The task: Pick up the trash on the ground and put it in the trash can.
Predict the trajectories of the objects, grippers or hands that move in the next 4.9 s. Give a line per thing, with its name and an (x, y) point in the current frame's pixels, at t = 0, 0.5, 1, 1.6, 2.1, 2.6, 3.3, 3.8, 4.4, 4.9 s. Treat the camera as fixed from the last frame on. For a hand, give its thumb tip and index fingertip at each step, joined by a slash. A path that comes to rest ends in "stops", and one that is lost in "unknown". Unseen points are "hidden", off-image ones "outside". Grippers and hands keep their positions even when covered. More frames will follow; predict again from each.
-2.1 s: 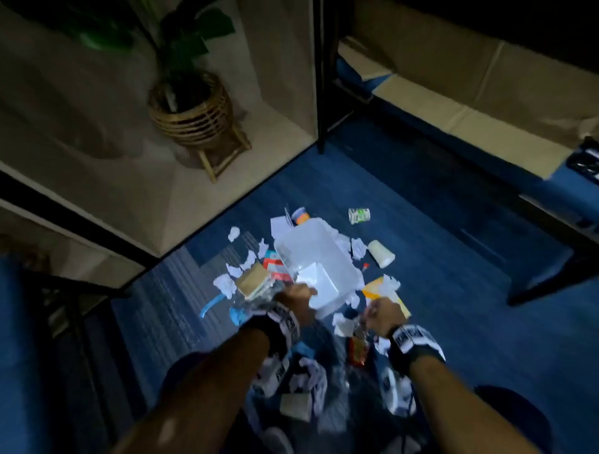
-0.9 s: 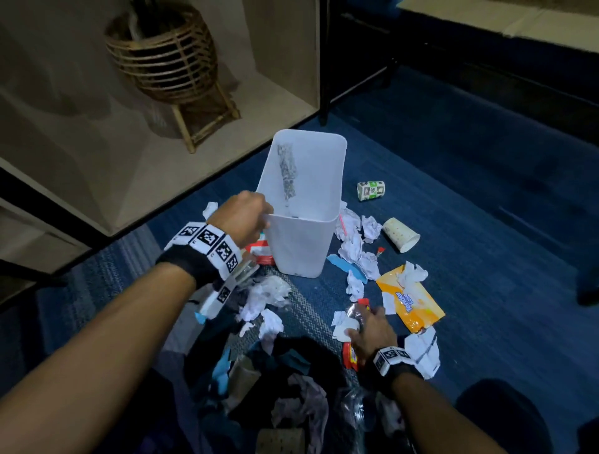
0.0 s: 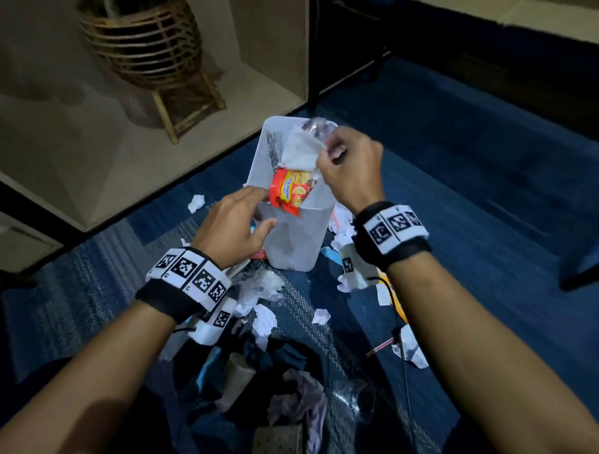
crumpled white paper: (411, 346) (411, 346) (441, 344) (301, 158) hidden hidden hidden hidden hidden hidden
clear plastic cup: (353, 400) (353, 400) (353, 400) (353, 400) (353, 400) (340, 387) (326, 131) hidden hidden hidden
crumpled white paper: (294, 397) (294, 397) (294, 397) (294, 397) (294, 397) (294, 397) (294, 397) (294, 397) (290, 407) (286, 319)
left hand: (273, 222)/(274, 201) (274, 219)/(275, 204) (267, 210)/(276, 203) (269, 208)/(269, 203) (261, 206)/(266, 202) (265, 206)/(267, 201) (263, 207)/(268, 203) (259, 209)/(266, 207) (251, 209)/(265, 205) (254, 221)/(263, 206)
right hand: (328, 153)/(324, 154) (369, 227)/(368, 226) (398, 345)/(406, 331) (282, 156)/(291, 136) (314, 260)/(315, 257) (347, 399)/(342, 368) (338, 142)/(335, 136) (301, 235)/(298, 223) (300, 415)/(291, 379) (302, 312)/(299, 298)

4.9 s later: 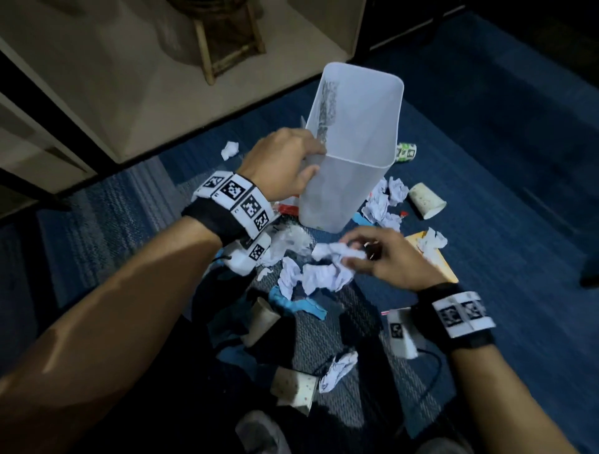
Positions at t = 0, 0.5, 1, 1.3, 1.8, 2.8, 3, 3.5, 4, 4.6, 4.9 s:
crumpled white paper: (330, 267) (339, 132) hidden hidden hidden hidden hidden hidden hidden hidden hidden
long crumpled white paper: (338, 371) (338, 371) (338, 371) (337, 370) (392, 128) hidden hidden hidden hidden hidden hidden
red and white straw: (406, 308) (406, 308) (406, 308) (406, 308) (406, 308) (408, 308) (391, 313) (392, 311) (407, 255) hidden hidden
left hand: (314, 167)/(321, 154) (318, 170)/(323, 149) (316, 198)/(332, 143) (316, 207)/(339, 143) (321, 208)/(341, 149) (320, 205)/(340, 151) (320, 205)/(339, 152) (320, 204)/(338, 154) (323, 198)/(333, 158) (325, 202)/(333, 159) (327, 205)/(335, 158)
right hand: (345, 264)/(343, 250) (359, 130)/(370, 113) (340, 352)/(338, 333) (357, 358)/(342, 355) (393, 146)/(395, 149) (401, 313)/(398, 312) (400, 318)/(399, 319) (400, 322)/(401, 319) (400, 263)/(399, 257) (388, 144)/(389, 140) (392, 208)/(389, 212)

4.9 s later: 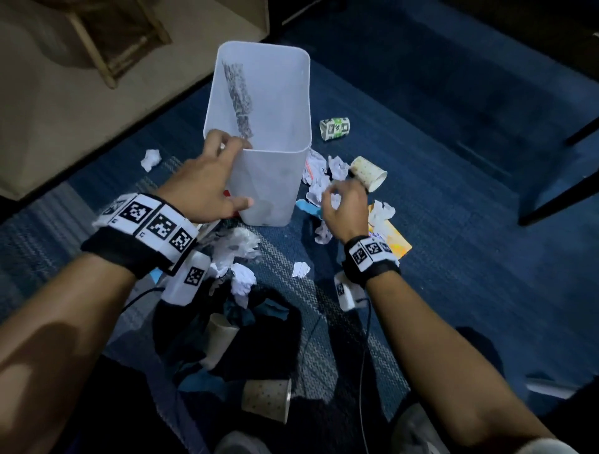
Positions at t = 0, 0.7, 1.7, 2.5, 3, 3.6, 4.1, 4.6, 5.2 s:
small crumpled white paper: (323, 233) (312, 221) (313, 49) hidden hidden hidden hidden hidden hidden
orange snack packet: (393, 239) (393, 239) hidden (369, 226) (367, 224) (372, 173) (258, 48) (271, 99) (281, 140)
left hand: (251, 206)/(247, 151) (252, 207)/(250, 151) (253, 205)/(246, 152) (275, 214)/(282, 147) (278, 225)/(291, 140) (283, 220)/(294, 136) (274, 191)/(280, 156) (270, 148)/(269, 149) (340, 229)/(336, 225)
right hand: (328, 192)/(327, 195) (315, 239)/(314, 216) (314, 83)/(319, 95) (365, 247)/(376, 235) (359, 243)/(391, 216) (368, 190)/(388, 163) (267, 87)/(270, 19) (285, 111)/(294, 78) (404, 141)/(418, 138)

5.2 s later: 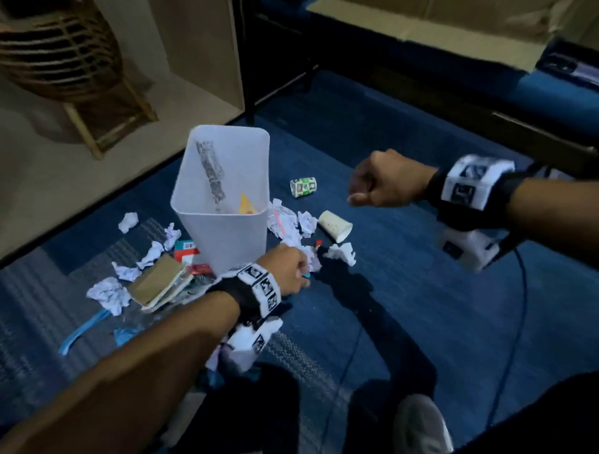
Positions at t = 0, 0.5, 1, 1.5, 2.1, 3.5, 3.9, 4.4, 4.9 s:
small white paper scrap: hidden hidden (294, 311) (237, 182) hidden hidden hidden hidden hidden
torn crumpled white paper: (341, 253) (337, 252) (338, 252) (273, 166) hidden hidden hidden hidden hidden
dotted white paper cup: (335, 226) (335, 226) (335, 226) (335, 226) (335, 226) (321, 153) (272, 207) stops
crumpled white paper: (310, 259) (310, 259) (310, 259) (310, 259) (310, 259) (321, 270) (320, 259) (259, 156) hidden
left hand: (304, 282)/(301, 278) (286, 318)/(285, 298) (284, 304)/(293, 307) (221, 186)/(234, 181) (292, 209)/(296, 207) (315, 278)/(318, 266) (320, 271)/(320, 259) (263, 179)/(254, 164) (290, 204)/(288, 191)
right hand: (349, 202)/(361, 199) (338, 258)/(332, 248) (335, 252)/(331, 250) (277, 168)/(268, 146) (301, 182)/(295, 179) (306, 173)/(321, 135) (257, 178)/(262, 141) (303, 224)/(305, 223) (290, 279)/(291, 259)

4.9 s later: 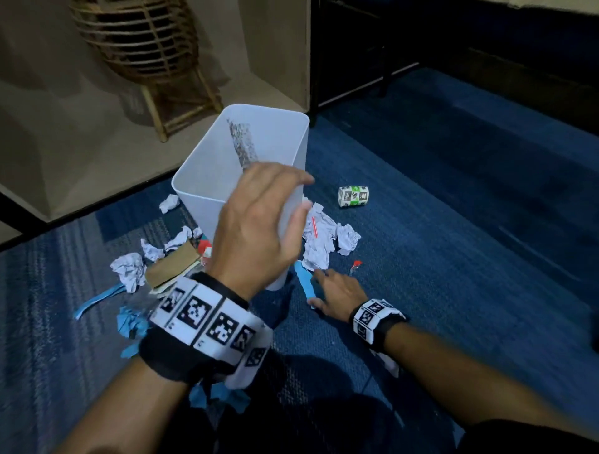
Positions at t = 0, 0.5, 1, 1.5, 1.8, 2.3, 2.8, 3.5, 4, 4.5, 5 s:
crumpled white paper: (315, 255) (325, 213) (338, 152) (258, 156) hidden hidden hidden hidden hidden hidden hidden
blue paper strip: (306, 283) (306, 283) (302, 278) (303, 280) (300, 241) (291, 122) (275, 184) (282, 189) stops
small red-tipped plastic piece: (356, 266) (356, 266) (356, 266) (356, 266) (356, 266) hidden hidden (261, 177) hidden hidden hidden
small crumpled white paper: (347, 239) (347, 239) (347, 239) (347, 239) (347, 239) (347, 239) (347, 239) (347, 239) (343, 235) (341, 186) (245, 138)
left hand: (302, 200)/(303, 182) (317, 225)/(319, 217) (319, 306)/(319, 290) (306, 306)/(313, 297) (327, 275)/(328, 277) (277, 148)/(284, 141) (274, 169)/(269, 157) (266, 212)/(268, 209) (271, 219)/(271, 208) (273, 220)/(276, 199) (269, 220)/(274, 201)
right hand: (310, 299)/(317, 276) (314, 270)/(305, 259) (340, 157)/(341, 135) (262, 155)/(263, 129) (328, 177)/(330, 169) (355, 273)/(347, 261) (358, 261)/(358, 266) (266, 151)/(263, 151) (340, 249)/(340, 225) (335, 201)/(336, 181) (241, 156)/(234, 123)

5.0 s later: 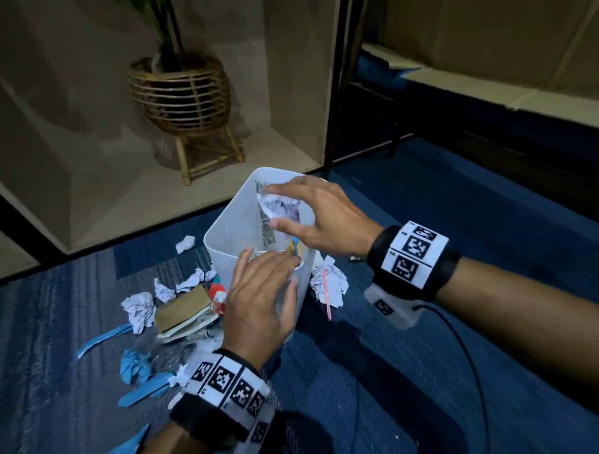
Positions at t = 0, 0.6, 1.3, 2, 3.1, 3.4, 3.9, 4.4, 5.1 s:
white plastic trash can: (255, 243) (255, 243) (255, 243) (280, 253) (272, 257) (269, 257) (266, 258) (274, 257) (270, 255)
large crumpled white paper: (328, 281) (328, 281) (330, 281) (337, 131) (272, 255) stops
green patterned paper cup: (364, 250) (364, 250) (364, 250) (364, 250) (364, 250) (359, 244) (353, 236) (343, 150) (294, 269)
left hand: (292, 280)/(299, 262) (294, 277)/(299, 261) (296, 276)/(300, 261) (264, 228)/(247, 207) (239, 209)/(233, 216) (238, 211)/(232, 215) stops
right hand: (273, 221)/(268, 190) (339, 231)/(340, 236) (337, 272)/(341, 269) (354, 129)/(363, 134) (332, 188)/(325, 179) (348, 222)/(352, 206) (356, 248)/(358, 225) (335, 169)/(354, 134) (319, 289)/(328, 294)

